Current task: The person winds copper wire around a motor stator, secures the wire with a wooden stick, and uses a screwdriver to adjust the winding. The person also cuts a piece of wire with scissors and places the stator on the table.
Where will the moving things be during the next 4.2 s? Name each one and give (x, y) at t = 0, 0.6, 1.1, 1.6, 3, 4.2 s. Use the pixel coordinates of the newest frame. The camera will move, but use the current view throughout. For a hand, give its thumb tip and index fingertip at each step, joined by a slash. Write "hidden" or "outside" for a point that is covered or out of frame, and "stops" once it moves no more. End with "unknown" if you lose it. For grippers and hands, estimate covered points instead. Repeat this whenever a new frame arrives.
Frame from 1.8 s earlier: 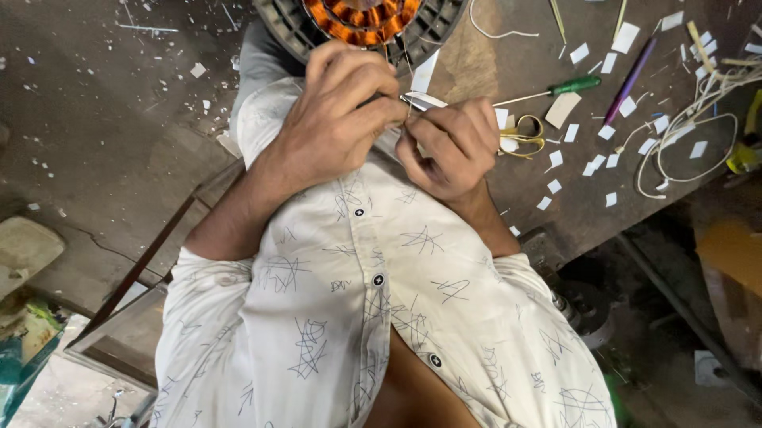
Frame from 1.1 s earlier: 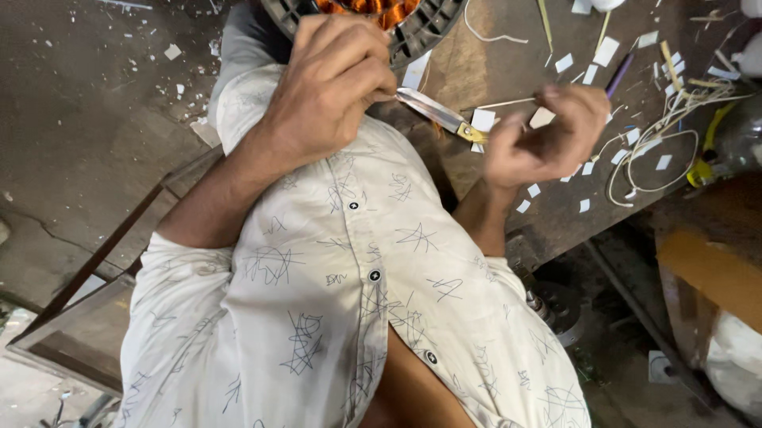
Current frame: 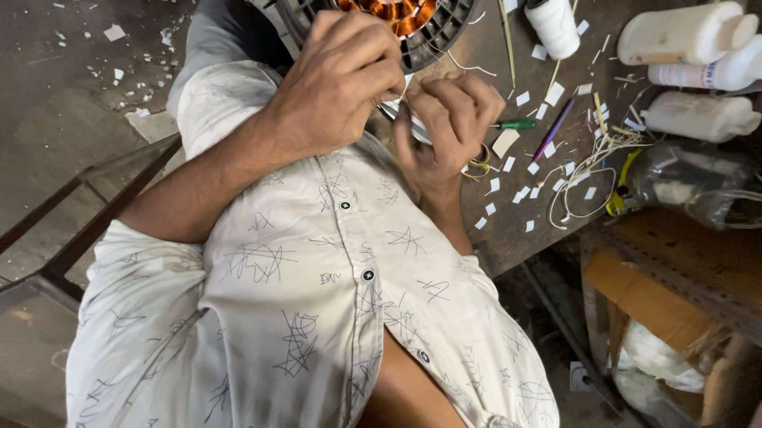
motor stator with copper windings: (387, 6) (387, 6) (387, 6) outside (402, 6) (401, 33)
left hand: (387, 85)/(386, 90) (388, 64)/(391, 70) (388, 101)/(391, 105) (422, 139)/(419, 146) (389, 50)/(394, 39) (387, 73)/(382, 59)
right hand: (401, 109)/(415, 95) (464, 107)/(479, 94) (544, 92)/(539, 96) (414, 45)/(416, 18) (418, 18)/(427, 24) (434, 22)/(442, 28)

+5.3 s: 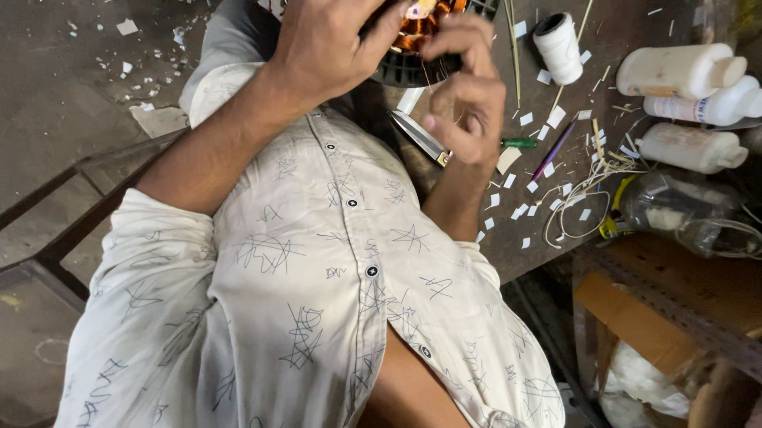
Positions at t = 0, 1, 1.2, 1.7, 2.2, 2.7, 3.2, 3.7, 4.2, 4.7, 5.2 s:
large scissors with brass handles: (442, 157) (442, 157) (442, 157) (442, 157) (442, 157) (444, 163) (486, 144) (487, 156) (487, 151) (482, 132) (459, 169)
motor stator with copper windings: (417, 14) (422, 43) (414, 23) (403, 47) stops
left hand: (397, 12)/(402, 1) (346, 57)/(358, 27) (394, 95)/(400, 85) (417, 70)/(437, 54) (408, 34)/(414, 42) (396, 169)/(404, 161) (388, 180)/(392, 177) (379, 181)/(383, 174) (371, 183)/(378, 176) (363, 181)/(371, 173) (358, 185)/(368, 175)
right hand: (419, 123)/(433, 112) (402, 81)/(425, 37) (394, 85)/(400, 51) (447, 90)/(441, 86) (460, 150)/(467, 122) (412, 152)/(422, 138) (427, 132)/(447, 135) (409, 136)/(414, 117) (414, 136)/(423, 137) (410, 117)/(428, 122) (393, 140)/(398, 127)

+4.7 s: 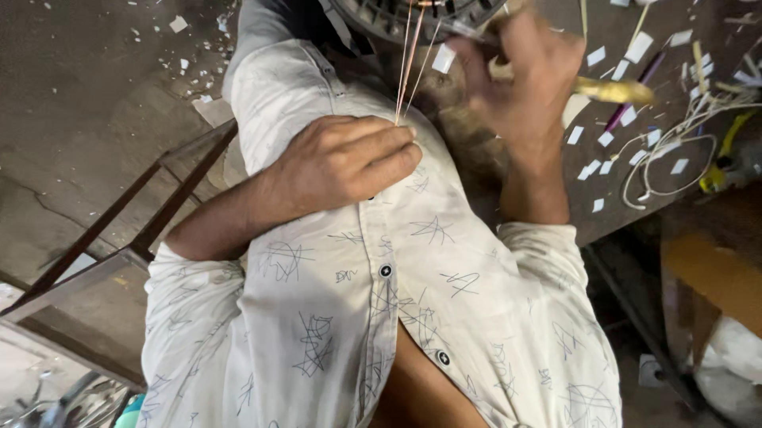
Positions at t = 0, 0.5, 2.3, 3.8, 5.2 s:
large scissors with brass handles: (548, 77) (517, 131) (506, 149) stops
left hand: (399, 159)/(407, 148) (393, 164)/(403, 151) (349, 92)/outside (386, 41)/(397, 49) (338, 21)/(343, 17)
right hand: (452, 73)/(474, 75) (434, 105)/(437, 88) unknown

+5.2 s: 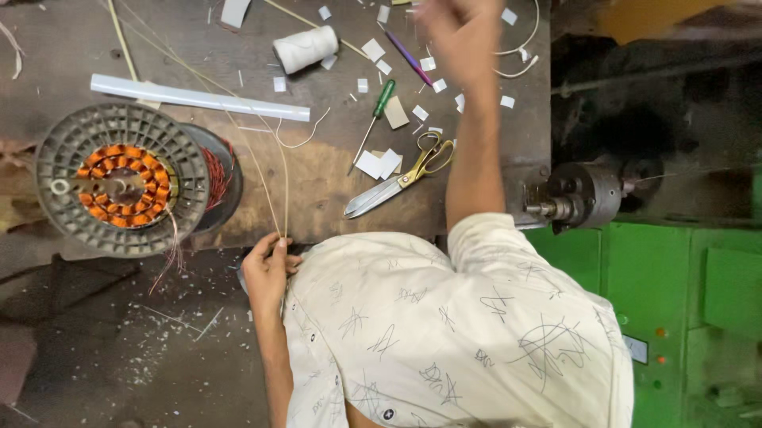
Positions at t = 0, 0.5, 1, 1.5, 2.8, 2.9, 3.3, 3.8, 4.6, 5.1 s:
large scissors with brass handles: (402, 181) (402, 181) (402, 181) hidden hidden hidden hidden (380, 137) (387, 161) (361, 141)
thin pale yellow sleeve tubing: (272, 166) (279, 161) (299, 201) hidden (250, 270) (250, 270) (250, 270) (234, 252) (235, 225) (235, 208)
coiled white cable: hidden hidden outside (197, 310) outside outside hidden hidden hidden hidden
left hand: (284, 239)/(285, 232) (306, 234)/(295, 218) (301, 238)/(284, 223) (226, 328)/(217, 328) outside outside (233, 316)/(228, 309) (287, 228)/(301, 223) (314, 217)/(293, 232) (278, 220)/(271, 215)

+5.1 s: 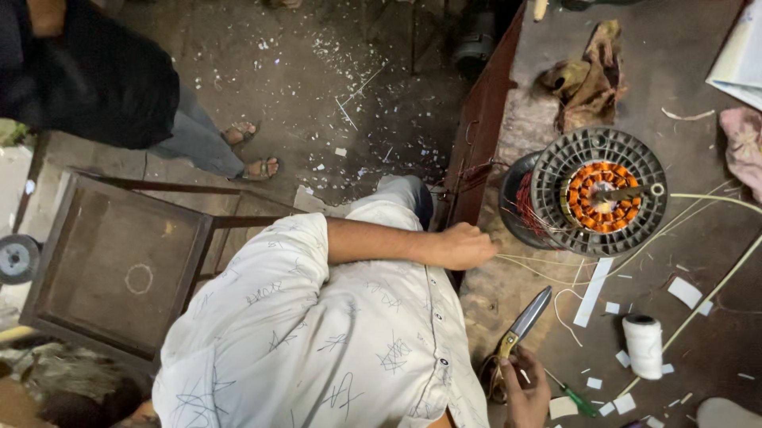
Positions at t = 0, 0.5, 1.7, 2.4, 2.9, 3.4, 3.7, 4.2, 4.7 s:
large scissors with brass handles: (510, 339) (511, 327) (460, 304) (450, 278) (446, 281) (477, 318) (471, 299) (469, 300) (459, 298)
thin pale yellow sleeve tubing: (557, 273) (527, 260) (487, 234) (493, 242) (491, 239) (497, 243) (496, 239) (491, 240) (502, 254)
left hand: (478, 255)/(483, 249) (474, 248)/(469, 245) (438, 247)/(446, 247) (435, 249)/(442, 256) (432, 248)/(438, 254) (466, 245)/(464, 247) (459, 251)/(457, 256) (449, 256)/(450, 259) (439, 262)/(450, 261)
right hand: (508, 362)/(519, 349) (486, 362)/(501, 347) (461, 329)/(457, 324) (460, 321)/(443, 325) (437, 323)/(441, 327) (476, 357)/(473, 364) (459, 325)/(464, 336) (463, 327)/(462, 336) (454, 331)/(452, 336)

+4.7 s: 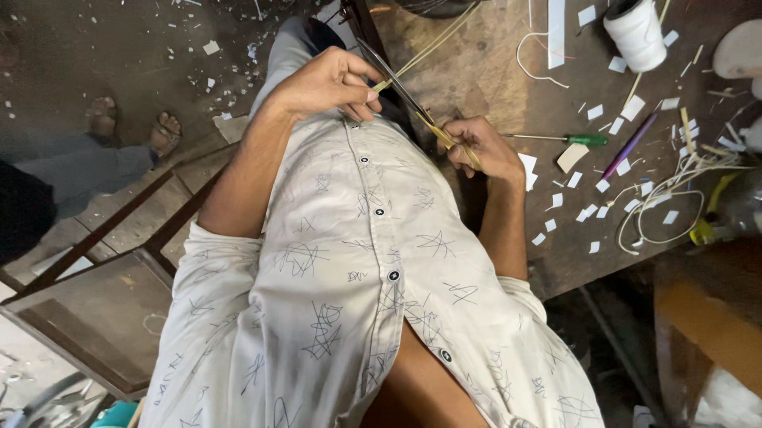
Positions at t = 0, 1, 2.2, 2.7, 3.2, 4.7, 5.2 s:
large scissors with brass handles: (425, 117) (467, 143) outside stops
left hand: (380, 94)/(393, 82) (400, 93)/(413, 88) (318, 82)/(330, 68) (347, 63)/(357, 54) (356, 58)/(366, 52) (390, 37)/outside unknown
right hand: (441, 149)/(442, 152) (471, 170)/(481, 184) (417, 52)/(411, 32) (391, 40)/(391, 37) outside (449, 61)/(445, 54) (375, 111)/(347, 108)

